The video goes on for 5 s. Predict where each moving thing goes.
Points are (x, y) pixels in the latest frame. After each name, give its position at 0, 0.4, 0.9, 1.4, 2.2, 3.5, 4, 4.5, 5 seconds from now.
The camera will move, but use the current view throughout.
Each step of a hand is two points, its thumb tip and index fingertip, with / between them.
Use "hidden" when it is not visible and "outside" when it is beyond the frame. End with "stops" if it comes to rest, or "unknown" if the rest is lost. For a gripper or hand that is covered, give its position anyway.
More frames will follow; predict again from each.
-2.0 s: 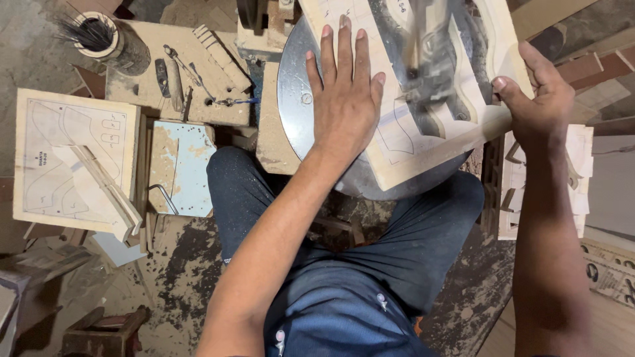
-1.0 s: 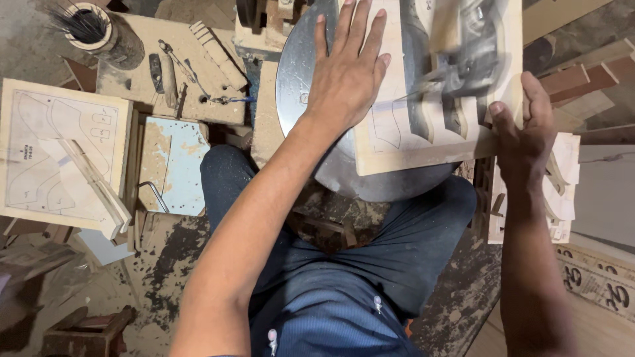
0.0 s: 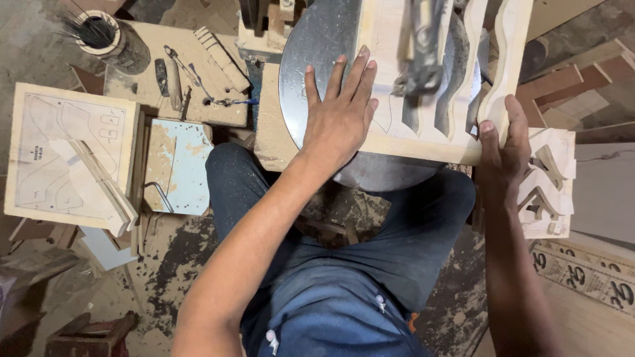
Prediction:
plywood board with wavy cutouts: (443, 55) (450, 60) (456, 67) (456, 69) (452, 65) (424, 43) (416, 36) (413, 33) (385, 30)
left hand: (374, 101)/(370, 64) (374, 96)/(376, 59) (377, 94)/(384, 60) (376, 94)/(385, 59) (376, 91)/(382, 56) (371, 88)/(368, 50) (371, 88)/(372, 49) (372, 84)/(364, 47) (367, 69)/(346, 23)
right hand: (487, 126)/(508, 99) (486, 134)/(505, 112) (482, 149)/(500, 129) (481, 150)/(496, 131) (483, 141)/(498, 122) (490, 81)/(497, 64) (492, 57)/(498, 43) (435, 109)/(488, 81) (392, 124)/(418, 108)

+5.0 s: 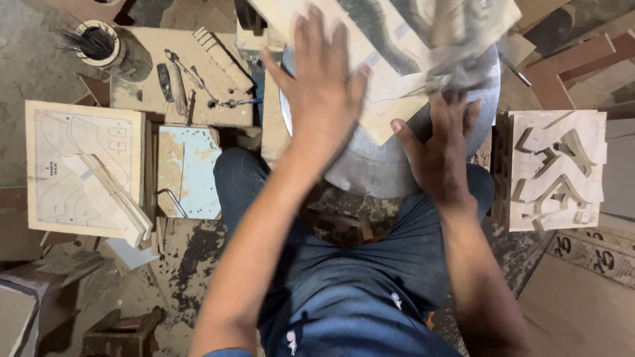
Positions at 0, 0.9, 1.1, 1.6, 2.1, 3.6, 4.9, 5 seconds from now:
plywood board with wavy cutouts: (382, 25) (291, 117) (286, 118) (282, 109) (282, 102) (293, 71) (322, 153) (326, 156)
left hand: (364, 68)/(338, 21) (261, 212)/(262, 198) (260, 215)/(262, 203) (250, 201)/(251, 190) (245, 188)/(246, 178) (225, 138)/(229, 127) (249, 194)/(261, 189) (248, 195)/(263, 189)
right hand: (394, 125)/(422, 105) (424, 93)/(416, 82) (424, 94)/(413, 83) (425, 95)/(414, 97) (427, 93)/(422, 88) (426, 85)/(429, 79) (420, 95)/(427, 69) (418, 100)/(423, 75)

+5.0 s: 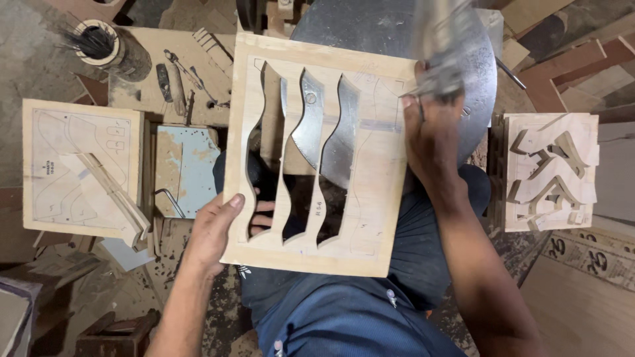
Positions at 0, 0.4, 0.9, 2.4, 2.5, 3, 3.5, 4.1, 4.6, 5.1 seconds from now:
plywood board with wavy cutouts: (319, 157) (317, 151) (319, 151) (308, 142) (308, 140) (304, 146) (286, 148) (264, 176) (205, 211) (215, 211)
wavy cut wooden piece: hidden hidden hidden hidden hidden hidden hidden (352, 144) (242, 159) (117, 176)
left hand: (242, 195)/(257, 190) (235, 190)/(252, 186) (239, 191)/(255, 185) (238, 187)/(254, 181) (238, 187)/(255, 181) (240, 186)/(257, 180) (230, 182)/(248, 172) (214, 186)/(238, 171) (291, 156)/(282, 142) (228, 165)/(202, 147)
right hand: (410, 101)/(415, 76) (414, 104)/(411, 89) (411, 99)/(417, 77) (416, 72)/(427, 49) (411, 79)/(423, 61) (411, 84)/(431, 57) (468, 54)/(468, 41) (358, 212)/(349, 191) (376, 208)/(349, 190) (354, 206)/(334, 181)

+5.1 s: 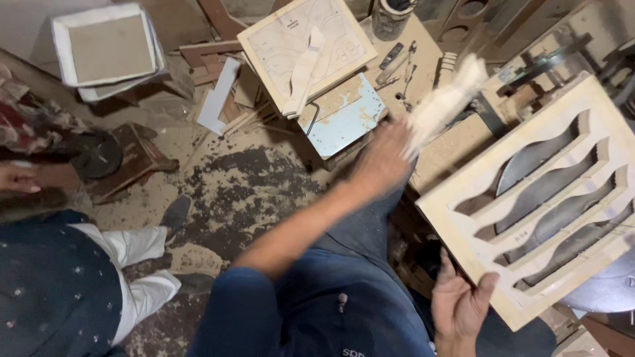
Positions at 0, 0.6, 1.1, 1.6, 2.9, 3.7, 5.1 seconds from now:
plywood board with wavy cutouts: (546, 198) (502, 235) (502, 235) (521, 225) outside outside outside
wavy cut wooden piece: (443, 102) (317, 81) stops
left hand: (407, 153)/(408, 126) (364, 111)/(355, 84) (435, 257)/(427, 254) (511, 262)/(515, 259) (507, 240)/(552, 187) (509, 247)/(562, 189) (519, 244)/(558, 180)
right hand: (495, 273)/(477, 242) (409, 256)/(408, 245) (402, 266)/(402, 261) (440, 260)/(443, 247) (595, 302)/(624, 301) (525, 244)/(593, 254) (523, 243)/(566, 243)

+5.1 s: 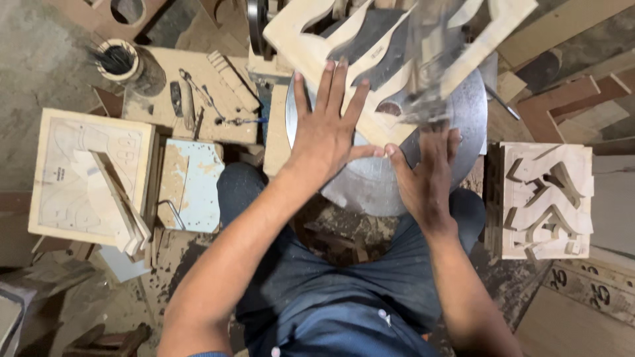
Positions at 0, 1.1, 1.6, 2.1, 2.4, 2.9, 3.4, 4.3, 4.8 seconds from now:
plywood board with wavy cutouts: (397, 45) (336, 53) (324, 60) (298, 98) (305, 161) (305, 175) (306, 173) (301, 57) (385, 15)
left hand: (383, 157)/(361, 82) (368, 147)/(354, 97) (369, 149)/(347, 103) unknown
right hand: (391, 148)/(418, 118) (415, 132)/(416, 148) (398, 127)/(405, 106) (410, 134)/(400, 111) (417, 128)/(405, 120) (416, 126)/(405, 109) (419, 120)/(409, 104) (413, 134)/(404, 110) (396, 145)/(395, 122)

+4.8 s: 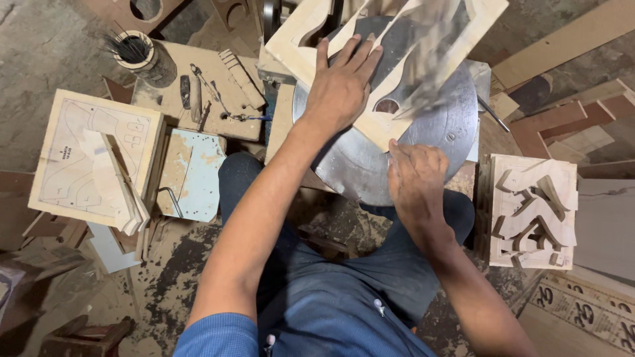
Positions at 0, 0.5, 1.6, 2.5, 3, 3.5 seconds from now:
plywood board with wavy cutouts: (387, 45) (412, 60) (392, 65) (399, 80) (395, 85) (383, 83)
left hand: (366, 81)/(376, 47) (373, 90)/(396, 60) (375, 162)/(368, 103) (370, 159)/(370, 99) (369, 158)/(369, 97) (375, 157)/(360, 97)
right hand: (392, 164)/(393, 143) (384, 167)/(385, 154) (379, 163)/(423, 128) (374, 162)/(415, 134) (374, 159)/(417, 126) (382, 158)/(407, 126)

